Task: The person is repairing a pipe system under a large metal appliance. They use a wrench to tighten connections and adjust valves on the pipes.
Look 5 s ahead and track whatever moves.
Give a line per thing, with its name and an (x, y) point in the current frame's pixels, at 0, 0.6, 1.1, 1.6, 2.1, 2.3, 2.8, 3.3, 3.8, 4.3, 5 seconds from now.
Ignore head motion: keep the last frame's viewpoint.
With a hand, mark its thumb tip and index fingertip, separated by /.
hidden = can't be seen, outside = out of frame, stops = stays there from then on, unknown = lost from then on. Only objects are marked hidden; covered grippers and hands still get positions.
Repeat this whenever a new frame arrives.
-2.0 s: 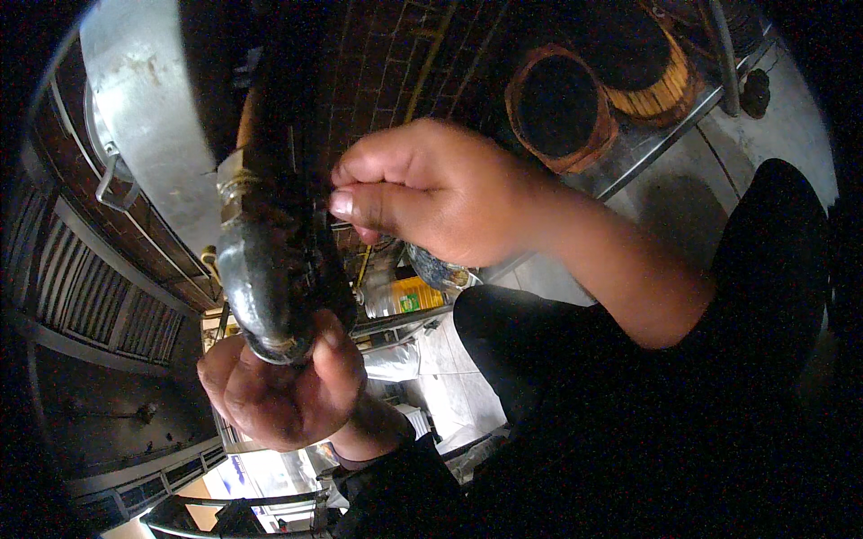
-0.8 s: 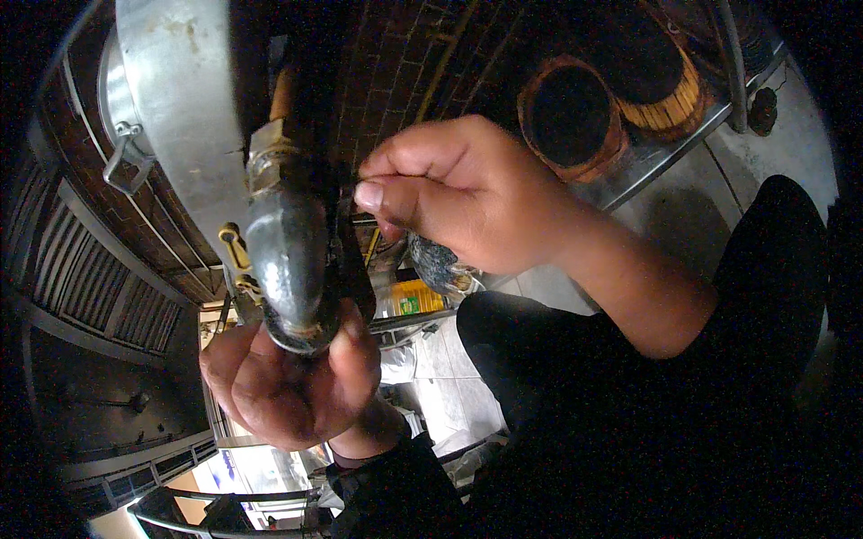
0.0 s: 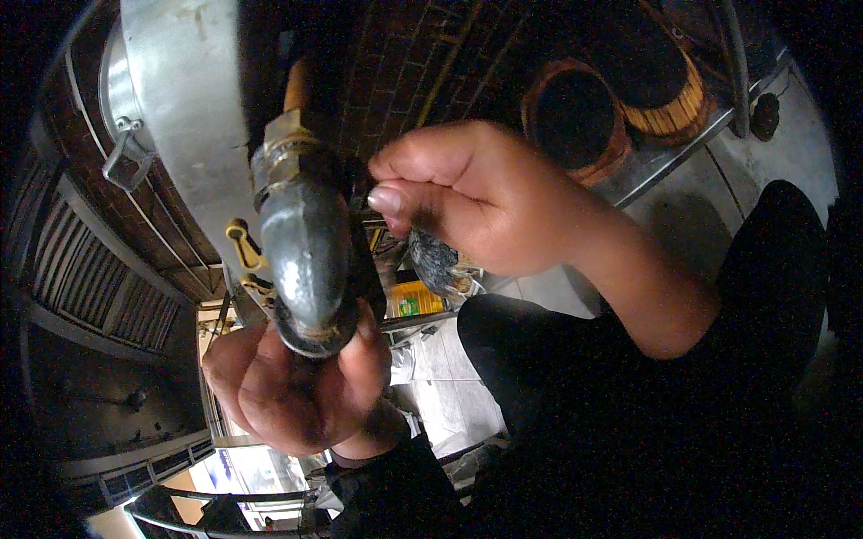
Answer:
left hand: (350, 303)/(286, 329) (342, 312)/(277, 348) (348, 311)/(283, 337) (347, 313)/(281, 336) (347, 314)/(284, 336) (347, 318)/(285, 340) (340, 321)/(283, 344) (341, 319)/(280, 338) (340, 318)/(278, 336) (341, 310)/(274, 330) (343, 309)/(277, 327)
right hand: (381, 205)/(400, 217) (393, 201)/(402, 195) (390, 206)/(411, 212) (377, 201)/(405, 196) (370, 193)/(388, 217) (374, 203)/(395, 221) (375, 200)/(369, 215) (377, 184)/(372, 209) (369, 177)/(377, 224) (373, 177)/(369, 197) (379, 176)/(367, 214)

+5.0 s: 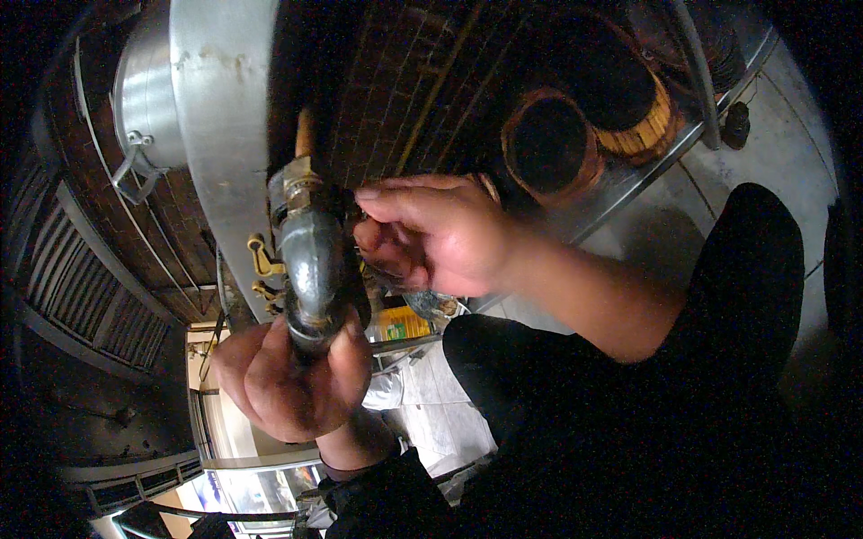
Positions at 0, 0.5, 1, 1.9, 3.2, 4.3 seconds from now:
left hand: (338, 310)/(283, 322) (333, 316)/(274, 325) (333, 308)/(278, 322) (334, 309)/(277, 322) (330, 312)/(257, 288) (328, 308)/(258, 298)
right hand: (369, 199)/(359, 231) (369, 195)/(361, 221) (362, 199)/(359, 220) (363, 200)/(362, 220) (350, 195)/(346, 221) (351, 191)/(345, 220)

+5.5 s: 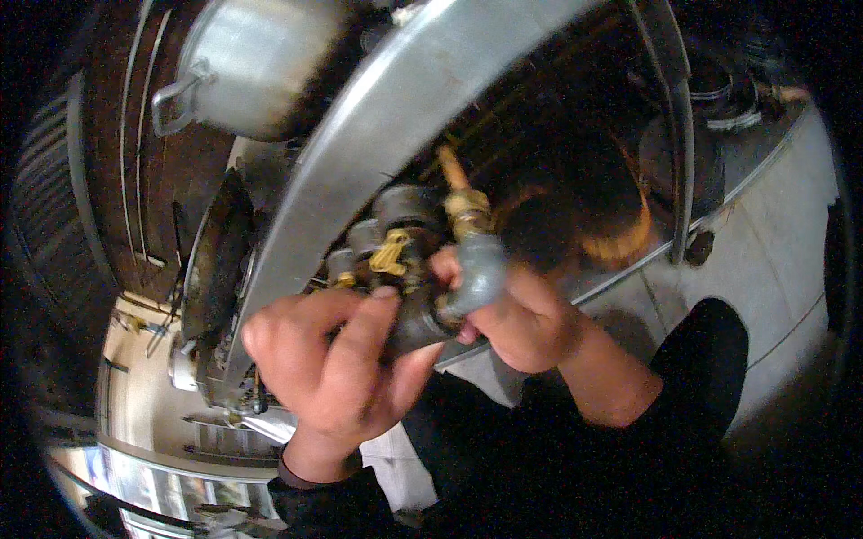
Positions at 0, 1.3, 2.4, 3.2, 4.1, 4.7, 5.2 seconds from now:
left hand: (439, 335)/(387, 296) (315, 154)/(311, 146) (447, 260)/(446, 257) (430, 263)/(438, 256) (442, 251)/(444, 239) (443, 254)/(442, 246) (441, 252)/(440, 248)
right hand: (470, 308)/(436, 288) (556, 318)/(510, 215) (573, 371)/(478, 185) (530, 413)/(452, 208) (558, 377)/(498, 167) (608, 389)/(460, 218) (598, 405)/(461, 191)

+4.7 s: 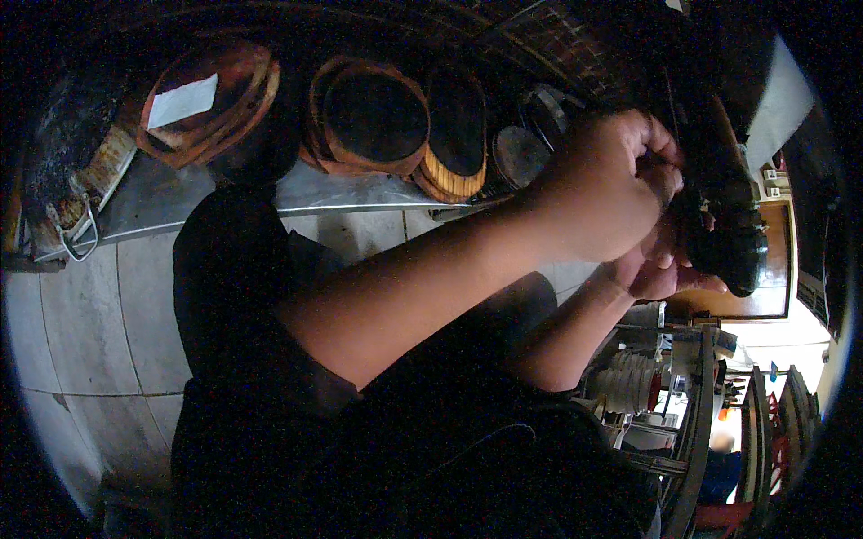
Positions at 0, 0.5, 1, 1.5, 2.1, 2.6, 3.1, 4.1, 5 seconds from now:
right hand: (715, 306)/(718, 212) (716, 310)/(722, 206) (718, 307)/(712, 192) (717, 299)/(703, 186) (716, 296)/(700, 186) (716, 312)/(721, 212) (718, 305)/(717, 214) (739, 286)/(709, 236) (734, 291)/(713, 242)

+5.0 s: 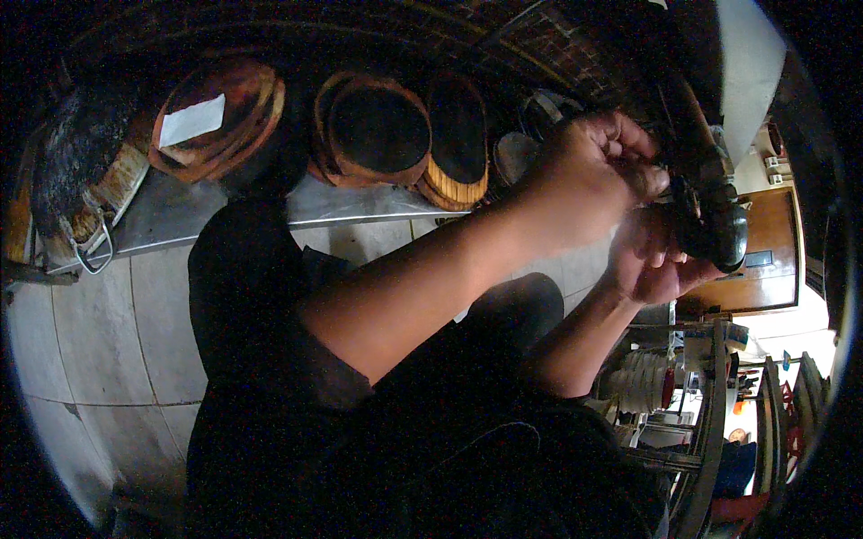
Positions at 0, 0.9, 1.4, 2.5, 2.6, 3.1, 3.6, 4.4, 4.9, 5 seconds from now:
left hand: (662, 164)/(656, 166) (662, 169)/(665, 145) (647, 147)/(651, 144) (653, 160)/(661, 153) (649, 151)/(655, 142) (654, 152)/(660, 147) (647, 157)/(658, 142) (631, 134)/(627, 124) (175, 130)/(177, 131) (172, 140)/(180, 142)
right hand: (732, 275)/(706, 228) (723, 264)/(696, 237) (715, 261)/(694, 235) (718, 264)/(696, 217) (719, 264)/(695, 218) (719, 267)/(697, 214) (722, 273)/(689, 228) (722, 274)/(691, 226) (712, 271)/(702, 242) (709, 271)/(704, 222)

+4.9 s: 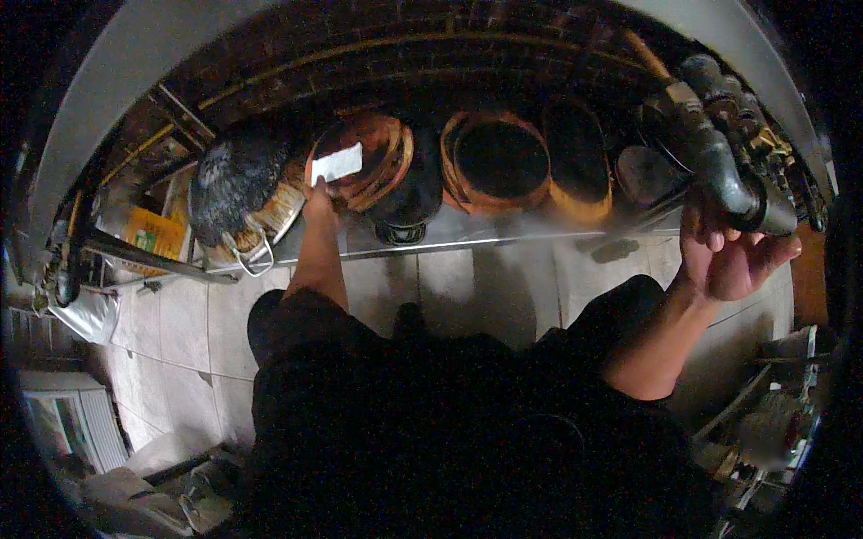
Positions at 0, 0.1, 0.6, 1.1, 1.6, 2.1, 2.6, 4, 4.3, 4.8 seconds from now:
stack of wooden platters with white paper label: (359, 160) (349, 166) (352, 176) (468, 139) (499, 152) (497, 112) stops
left hand: (319, 177)/(322, 178) (318, 185)/(326, 186) (337, 194)/(344, 189) (445, 162)/(449, 158) (473, 192)/(467, 206) (346, 117)/(354, 121) (345, 105)/(350, 107) (563, 135)/(569, 138) (580, 94)/(595, 83) (643, 152)/(657, 123)
right hand: (798, 254)/(772, 215) (794, 254)/(769, 188) (785, 261)/(773, 188) (781, 249)/(760, 201) (779, 247)/(744, 171) (771, 279)/(758, 214) (789, 275)/(769, 190) (777, 266)/(752, 185) (776, 276)/(765, 193) (776, 266)/(753, 174)

